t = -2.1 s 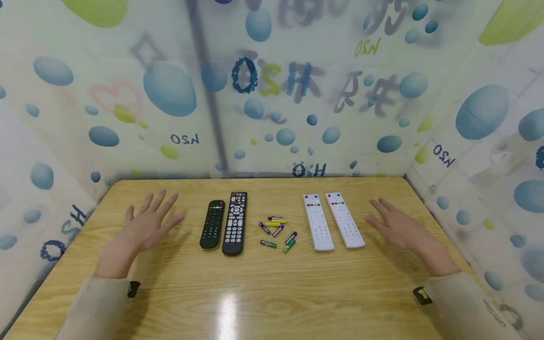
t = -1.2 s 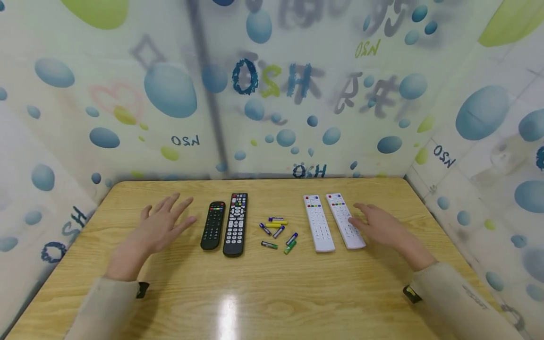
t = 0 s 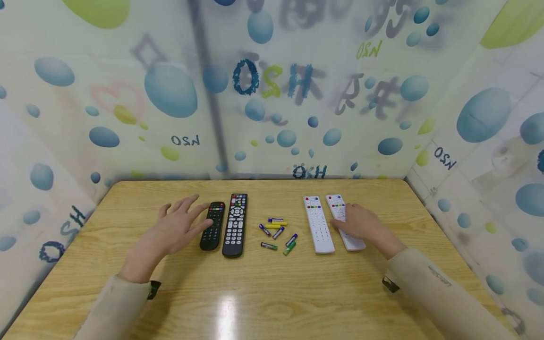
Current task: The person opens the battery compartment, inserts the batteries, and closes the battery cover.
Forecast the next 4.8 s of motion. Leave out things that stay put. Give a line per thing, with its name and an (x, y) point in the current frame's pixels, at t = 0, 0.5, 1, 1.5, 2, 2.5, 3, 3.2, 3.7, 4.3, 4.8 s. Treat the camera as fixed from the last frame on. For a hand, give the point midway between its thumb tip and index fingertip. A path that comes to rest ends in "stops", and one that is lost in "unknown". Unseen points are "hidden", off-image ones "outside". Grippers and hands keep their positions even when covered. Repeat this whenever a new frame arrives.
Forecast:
white remote control: (343, 221) (348, 219) (354, 210) (352, 206) (350, 207) (347, 202) (338, 202) (335, 203) (324, 208) (314, 211) (307, 212)
white battery cover: hidden hidden hidden hidden (356, 228) (348, 225) (337, 225) (333, 227) (322, 231) (310, 234) (303, 236)
left hand: (206, 213) (210, 214) (216, 218) (216, 219) (220, 220) (225, 221) (236, 222) (240, 224) (251, 228) (272, 227) (287, 227)
right hand: (337, 217) (341, 211) (345, 201) (342, 199) (343, 190) (342, 185) (338, 182) (333, 183) (322, 187) (315, 189) (307, 190)

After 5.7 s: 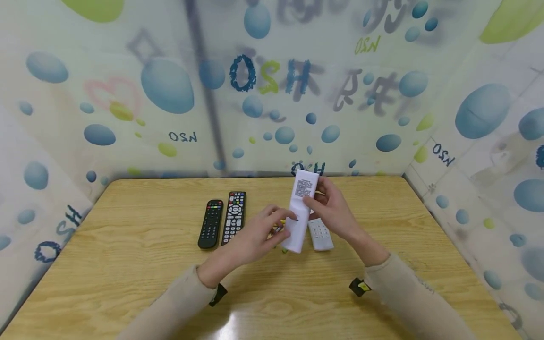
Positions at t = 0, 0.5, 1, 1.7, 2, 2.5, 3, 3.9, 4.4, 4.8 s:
white battery cover: (294, 235) (290, 233) (288, 231) (285, 231) (285, 232) (284, 235) (275, 251) (257, 272) stops
left hand: (288, 227) (286, 227) (285, 227) (285, 225) (287, 225) (284, 226) (277, 245) (261, 267) (259, 269) (263, 261)
right hand: (300, 188) (296, 188) (295, 188) (297, 188) (297, 187) (301, 187) (306, 185) (309, 184) stops

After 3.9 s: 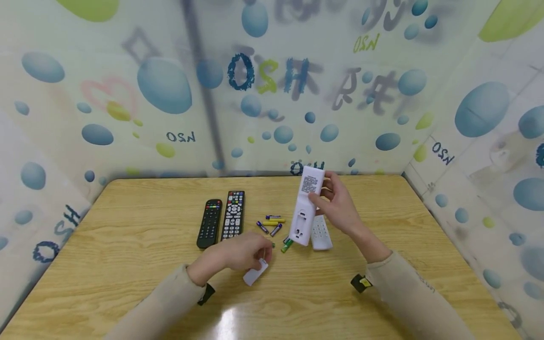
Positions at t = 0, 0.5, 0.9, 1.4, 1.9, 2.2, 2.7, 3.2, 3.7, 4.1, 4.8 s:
green and black battery: (272, 245) (272, 245) (272, 245) (272, 245) (271, 245) (272, 244) (273, 234) (277, 228) (281, 225) (286, 225) (288, 228)
left hand: (260, 266) (258, 269) (262, 260) (268, 247) (269, 247) (268, 247) (272, 236) (277, 230) (281, 228) (285, 228) (286, 230)

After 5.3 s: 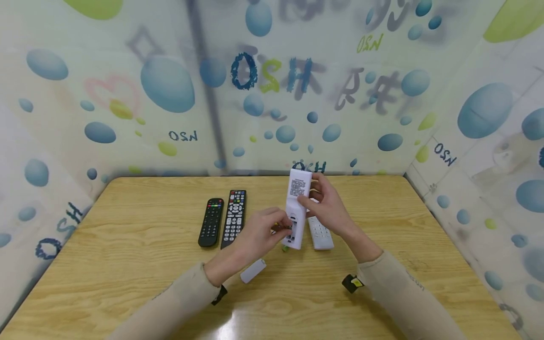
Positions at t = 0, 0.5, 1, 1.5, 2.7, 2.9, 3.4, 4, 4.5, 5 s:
white remote control: (297, 209) (295, 209) (295, 208) (294, 208) (292, 211) (292, 211) (297, 210) (309, 206) (313, 204) (313, 202)
green and black battery: (289, 230) (288, 232) (288, 232) (285, 233) (285, 234) (285, 234) (290, 234) (302, 225) (306, 222) (307, 222)
left hand: (286, 231) (287, 226) (283, 214) (284, 213) (282, 216) (283, 215) (286, 217) (282, 233) (288, 243) (291, 243)
right hand: (296, 187) (295, 188) (294, 187) (295, 187) (293, 189) (293, 189) (297, 188) (310, 183) (316, 181) (318, 180)

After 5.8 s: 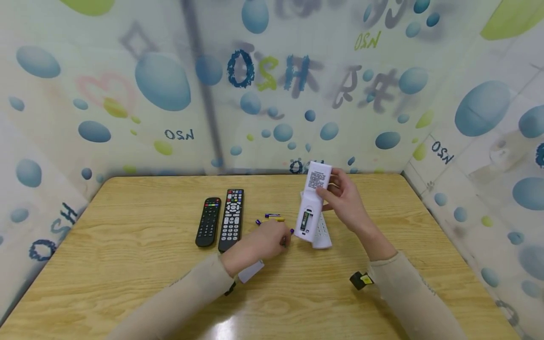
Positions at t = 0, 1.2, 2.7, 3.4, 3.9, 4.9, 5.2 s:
white remote control: (312, 201) (308, 204) (301, 209) (299, 210) (300, 207) stops
green and black battery: (305, 221) (301, 223) (294, 229) (293, 229) (293, 225) stops
green and black battery: (284, 241) (279, 240) (287, 233) (295, 231) (296, 228) stops
left hand: (284, 249) (277, 245) (285, 236) (286, 240) (287, 244) (290, 230) (287, 221)
right hand: (315, 179) (310, 182) (301, 186) (299, 188) (301, 185) stops

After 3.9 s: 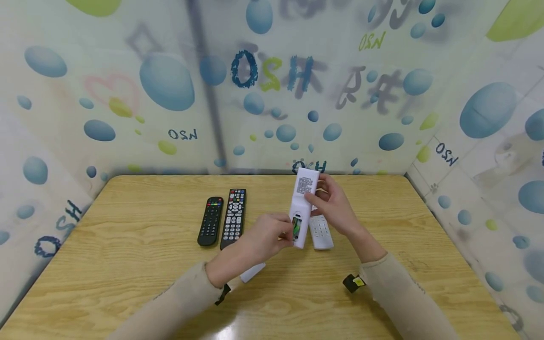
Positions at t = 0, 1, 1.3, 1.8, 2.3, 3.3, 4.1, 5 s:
left hand: (289, 245) (292, 230) (289, 222) (290, 220) (289, 220) (289, 220) (280, 227) (262, 264)

